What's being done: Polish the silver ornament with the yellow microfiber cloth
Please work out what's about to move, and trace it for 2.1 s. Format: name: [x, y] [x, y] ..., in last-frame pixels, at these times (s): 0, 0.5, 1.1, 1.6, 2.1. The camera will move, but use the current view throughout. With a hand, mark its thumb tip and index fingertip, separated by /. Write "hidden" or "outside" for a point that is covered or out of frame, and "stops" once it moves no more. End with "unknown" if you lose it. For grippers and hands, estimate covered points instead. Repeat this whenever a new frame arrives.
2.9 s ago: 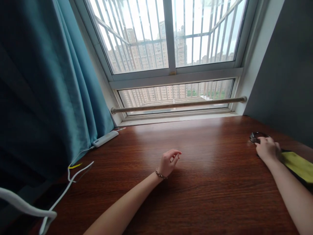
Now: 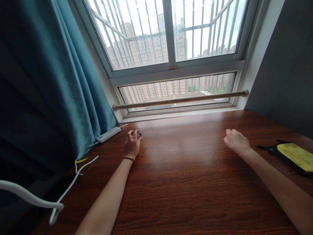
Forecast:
yellow microfiber cloth with black trim: [295, 157] [258, 150] [210, 141] [202, 172] [125, 158]
left hand: [141, 136]/[138, 131] [163, 145]/[164, 139] [188, 161]/[179, 141] [194, 169]/[192, 164] [120, 152]/[118, 156]

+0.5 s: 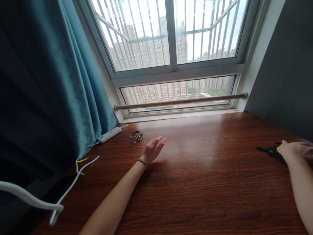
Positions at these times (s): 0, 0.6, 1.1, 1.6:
yellow microfiber cloth with black trim: [257, 149] [211, 141] [205, 170] [126, 158]
left hand: [164, 146]/[165, 139] [189, 161]/[181, 142] [195, 169]/[193, 164] [121, 153]/[119, 156]

